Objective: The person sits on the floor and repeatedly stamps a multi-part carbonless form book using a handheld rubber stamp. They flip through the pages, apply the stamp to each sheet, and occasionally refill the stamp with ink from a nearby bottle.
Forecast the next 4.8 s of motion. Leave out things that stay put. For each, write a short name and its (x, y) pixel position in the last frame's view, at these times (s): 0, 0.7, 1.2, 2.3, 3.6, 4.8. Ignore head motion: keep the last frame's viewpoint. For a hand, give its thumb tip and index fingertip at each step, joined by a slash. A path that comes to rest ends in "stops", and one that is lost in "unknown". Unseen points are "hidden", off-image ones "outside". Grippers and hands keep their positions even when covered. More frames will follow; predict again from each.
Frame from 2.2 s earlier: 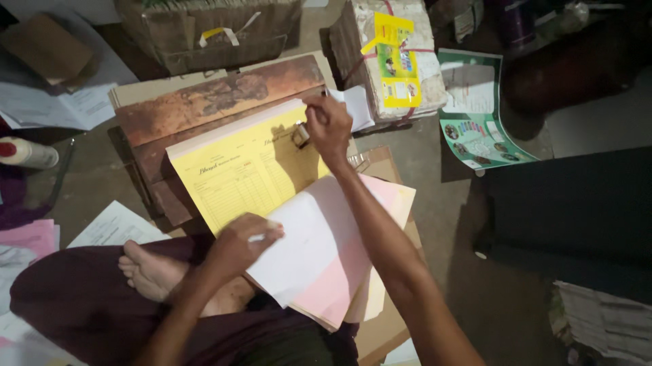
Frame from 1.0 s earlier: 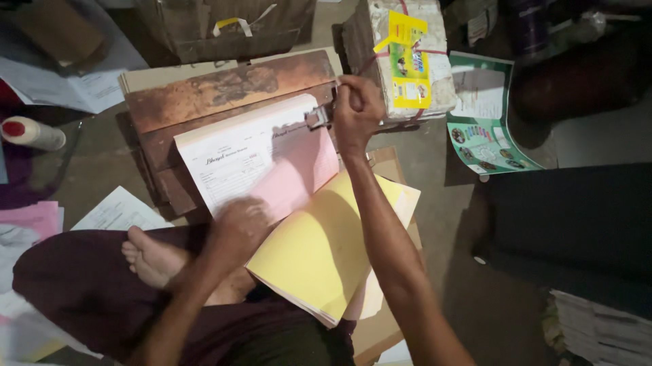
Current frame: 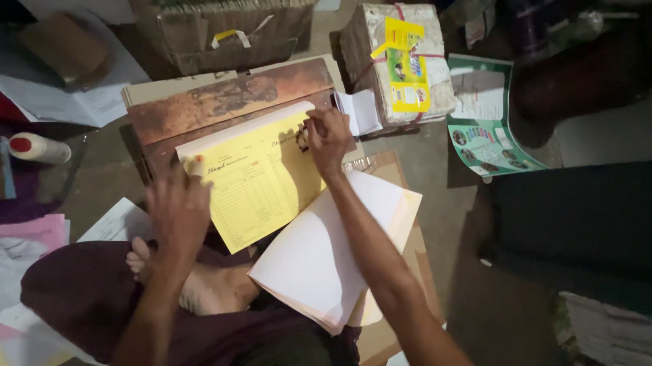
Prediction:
metal hand stamp: (308, 136) (310, 133) (306, 136) (321, 114) (310, 124) (304, 133)
left hand: (209, 189)/(198, 180) (213, 183)/(204, 173) (244, 210)/(243, 206) (263, 230)/(261, 227) (285, 243)/(284, 236) (280, 244)/(279, 237)
right hand: (312, 113)/(311, 106) (318, 104)/(317, 99) (312, 114)/(311, 108) (336, 89)/(334, 84) (327, 96)/(324, 88) (319, 104)/(316, 97)

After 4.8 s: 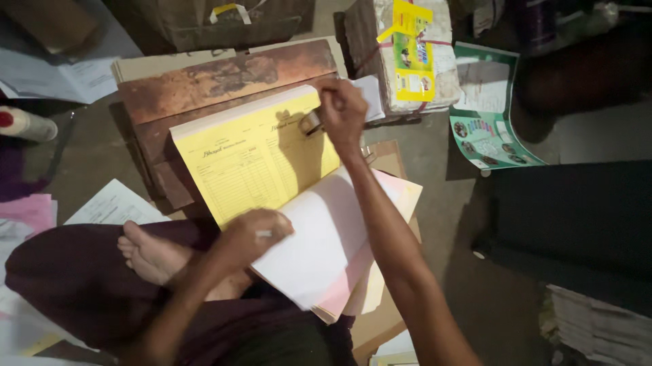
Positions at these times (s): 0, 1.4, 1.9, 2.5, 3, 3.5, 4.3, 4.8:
metal hand stamp: (313, 120) (310, 122) (325, 107) (316, 116) (326, 108) (321, 107) (324, 143) (309, 119)
left hand: (282, 232)/(280, 225) (260, 210)/(257, 204) (272, 217)/(275, 212) (281, 229)/(282, 222) (271, 210)/(275, 204) (306, 245)/(310, 221) (205, 176)/(198, 168) (250, 209)/(255, 200)
right hand: (330, 91)/(327, 83) (318, 95)/(317, 89) (343, 75)/(343, 67) (330, 87)/(328, 80) (343, 80)/(341, 76) (334, 86)/(334, 81) (334, 105)/(336, 90) (318, 95)/(316, 88)

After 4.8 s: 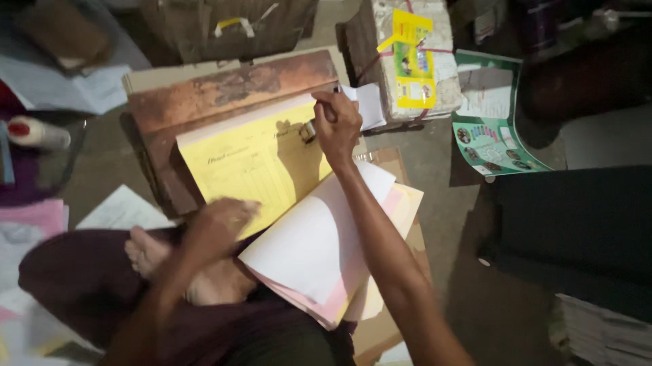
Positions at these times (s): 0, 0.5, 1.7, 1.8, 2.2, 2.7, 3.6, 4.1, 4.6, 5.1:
metal hand stamp: (311, 129) (322, 123) (323, 121) (313, 130) (314, 117) (311, 129) (324, 137) (327, 115) (309, 127) (314, 64)
left hand: (254, 216)/(258, 208) (275, 233)/(276, 228) (278, 232)/(277, 227) (271, 227)/(271, 222) (231, 189)/(224, 183) (219, 177)/(207, 160) (260, 214)/(261, 211) (282, 230)/(282, 224) (255, 184)/(251, 169) (257, 181)/(251, 168)
right hand: (320, 106)/(318, 99) (333, 90)/(332, 83) (335, 92)/(335, 86) (323, 104)/(322, 99) (334, 90)/(334, 86) (316, 108)/(315, 103) (336, 111)/(333, 103) (342, 93)/(342, 85) (313, 105)/(314, 98) (321, 39)/(322, 33)

